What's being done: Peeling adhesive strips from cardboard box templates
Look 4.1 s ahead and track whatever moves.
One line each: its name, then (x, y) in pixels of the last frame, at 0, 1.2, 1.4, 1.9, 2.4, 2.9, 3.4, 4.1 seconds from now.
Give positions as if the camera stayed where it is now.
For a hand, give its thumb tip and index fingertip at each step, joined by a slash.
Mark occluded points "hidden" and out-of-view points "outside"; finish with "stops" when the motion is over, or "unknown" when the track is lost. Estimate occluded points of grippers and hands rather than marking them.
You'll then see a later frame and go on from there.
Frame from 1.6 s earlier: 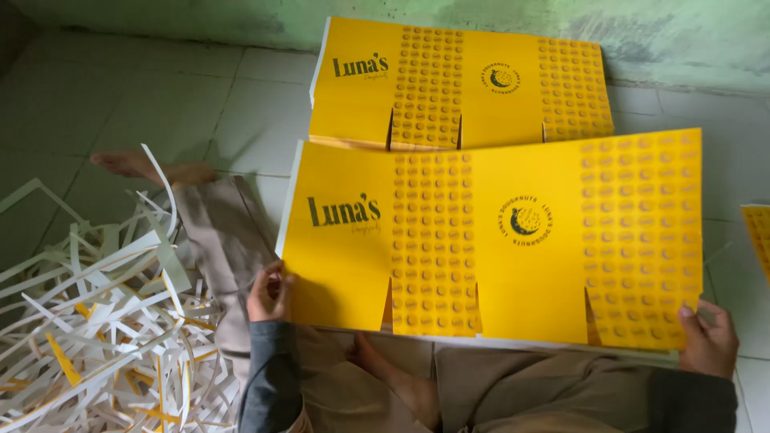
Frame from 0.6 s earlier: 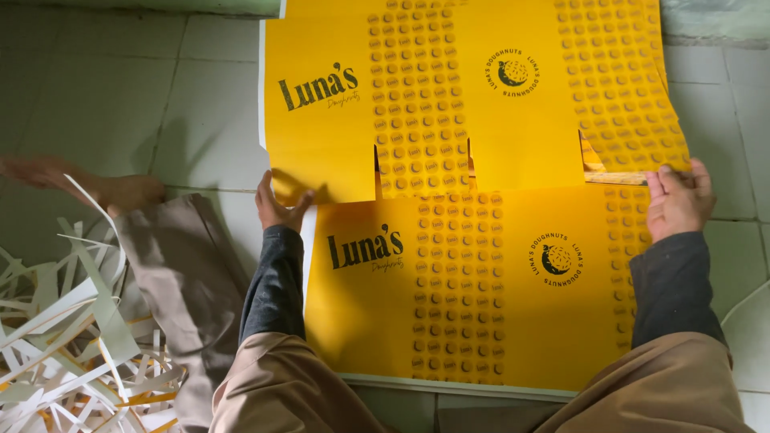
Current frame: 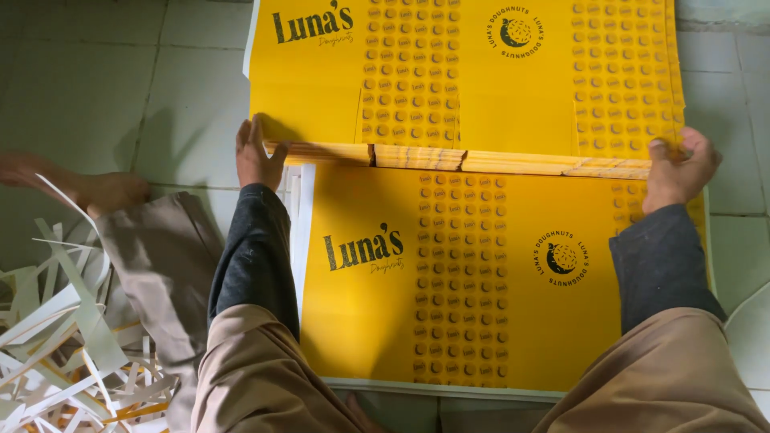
yellow Luna's box template: (463, 66) (468, 98) stops
yellow Luna's box template: (503, 279) (503, 279) (503, 279) (519, 297) (506, 317) (504, 313) (489, 321) (485, 330)
long white paper edge strip: hidden hidden hidden hidden hidden (313, 238) (290, 259) (318, 315)
left hand: (285, 143)/(256, 114) (337, 321)/(298, 289) (339, 316)/(297, 292) (316, 304)/(308, 291) (319, 307)/(309, 299) (307, 303)/(310, 302) (295, 324)/(303, 325) (307, 340)/(305, 352)
right hand: (661, 137)/(682, 131) (541, 272)/(541, 249) (424, 351)/(417, 326) (366, 413)/(364, 387) (376, 432)/(381, 429) (308, 327)/(299, 300) (290, 262)/(294, 221) (336, 341)/(318, 312)

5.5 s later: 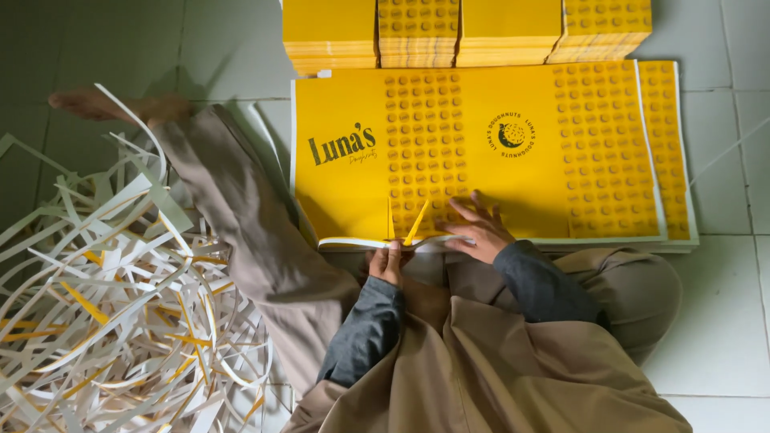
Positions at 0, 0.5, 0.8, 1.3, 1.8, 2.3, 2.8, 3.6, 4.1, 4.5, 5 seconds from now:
long white paper edge strip: (387, 244) (390, 234) (411, 217) (408, 207) (425, 178) (429, 158) (435, 138) (438, 169) (449, 146) (443, 150) (511, 138)
left hand: (396, 242)/(401, 240) (385, 230)/(392, 233) (408, 212)/(416, 217) (389, 203)/(399, 204) (386, 172)/(399, 170) (527, 194)/(521, 176) (531, 216)/(535, 186) (533, 215)/(536, 184) (534, 217)/(540, 184) (536, 218)/(542, 186) (513, 206)/(512, 180)
right hand: (445, 244)/(438, 227) (453, 236)/(451, 225) (479, 223)/(472, 216) (512, 214)/(505, 192) (572, 208)/(571, 189) (620, 213)/(633, 196) (647, 193)/(656, 182) (639, 164)/(640, 167) (630, 139)/(658, 129) (658, 121)/(669, 123) (654, 138)/(660, 137)

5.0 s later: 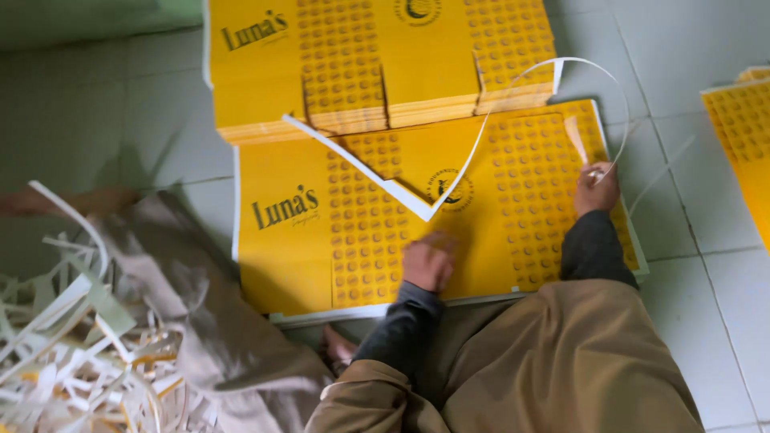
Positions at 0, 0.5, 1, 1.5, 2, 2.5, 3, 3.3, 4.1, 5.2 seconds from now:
yellow Luna's box template: (411, 210) (411, 210) (411, 210) (419, 215) (423, 211) (403, 116) (382, 40) (383, 37) (384, 45) (384, 45)
long white paper edge strip: (457, 180) (419, 220) (72, 335) hidden hidden hidden hidden hidden hidden hidden
left hand: (461, 254)/(456, 229) (417, 244)/(394, 222) (105, 421)/outside (161, 315)/(192, 267) (258, 278)/(241, 265) (184, 188)/(197, 175) (238, 135)/(221, 133) (232, 121)/(206, 120) (301, 234)/(275, 218) (287, 266)/(277, 262)
right hand: (589, 168)/(594, 167) (391, 270)/(388, 248) (500, 261)/(494, 237) (579, 269)/(603, 253) (611, 244)/(620, 235) (606, 156)/(605, 153) (543, 82)/(567, 67) (535, 67)/(543, 59) (494, 166)/(507, 146) (343, 320)/(348, 320)

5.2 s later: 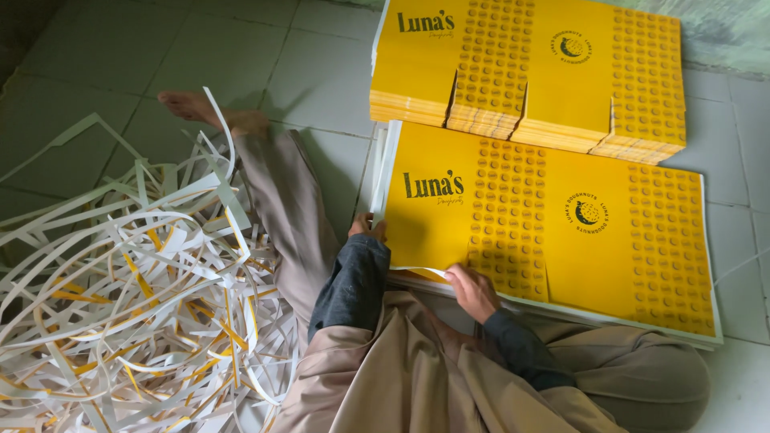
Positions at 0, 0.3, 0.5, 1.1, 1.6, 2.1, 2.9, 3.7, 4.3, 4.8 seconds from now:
yellow Luna's box template: (544, 226) (545, 226) (546, 226) (543, 221) (540, 218) (544, 214) (544, 214) (544, 214) (514, 207) (508, 210)
long white paper edge strip: hidden hidden (385, 169) (381, 179) (379, 190) (390, 234) (437, 269) (490, 252) (517, 167) (510, 255)
left hand: (384, 222)/(373, 217) (384, 216)/(377, 218) (380, 218)/(372, 217) (383, 233)/(381, 236) (378, 243)/(378, 250) (383, 258)/(377, 252) (482, 270)/(470, 287) (485, 243)/(499, 250) (497, 182)/(515, 172) (570, 272)/(578, 248)
right hand: (446, 278)/(447, 280) (435, 268)/(435, 267) (410, 231)/(410, 204) (401, 189)/(395, 160) (398, 149)/(399, 122) (428, 254)/(424, 216) (537, 283)/(542, 242) (608, 247)/(607, 235) (605, 284)/(599, 280) (646, 308)/(682, 301)

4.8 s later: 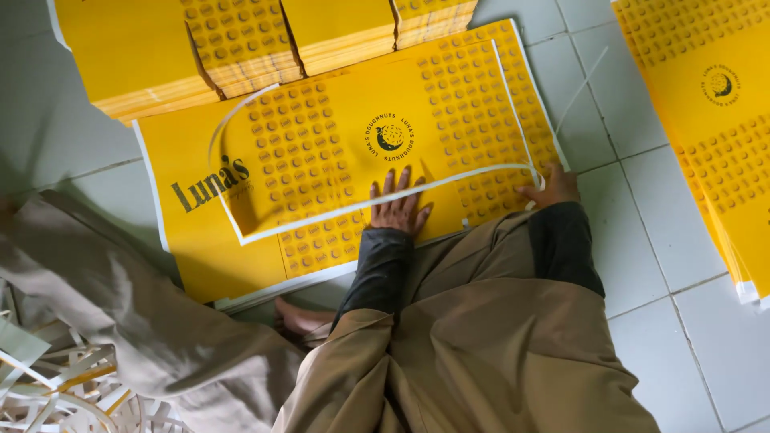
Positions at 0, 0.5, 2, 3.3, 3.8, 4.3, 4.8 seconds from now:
long white paper edge strip: (385, 198) (405, 205) (423, 195) (335, 167) (370, 156) (363, 149) (315, 221)
left hand: (432, 203)/(426, 177) (430, 206)/(422, 179) (431, 206)/(423, 180) (370, 198)/(319, 162) (391, 181)/(355, 152) (372, 173)/(343, 169) (349, 215)/(321, 219)
right hand: (520, 191)/(548, 167) (567, 156)/(569, 156) (575, 104)/(565, 113) (361, 242)/(353, 219) (490, 65)/(502, 42) (492, 81)/(486, 82) (340, 246)/(326, 228)

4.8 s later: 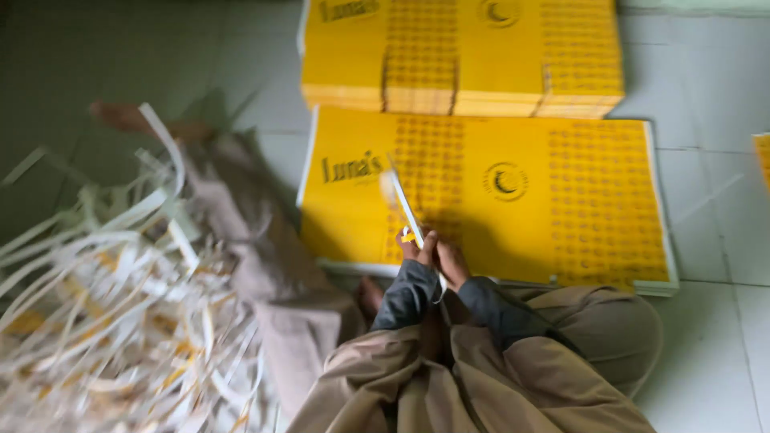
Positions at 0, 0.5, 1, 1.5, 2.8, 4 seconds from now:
yellow Luna's box template: (467, 195) (467, 195) (471, 194) (477, 184) (442, 26) (452, 32)
long white paper edge strip: (411, 223) (15, 334) hidden hidden hidden hidden
left hand: (438, 230)/(411, 226) (96, 287)/(31, 314) (144, 342)/(129, 340) (224, 313)/(197, 319) (296, 70)/(278, 61) (339, 173)/(328, 159)
right hand: (430, 246)/(422, 229) (520, 235)/(513, 215) (598, 257)/(635, 238) (640, 235)/(658, 229) (596, 69)/(602, 63) (551, 135)/(554, 137)

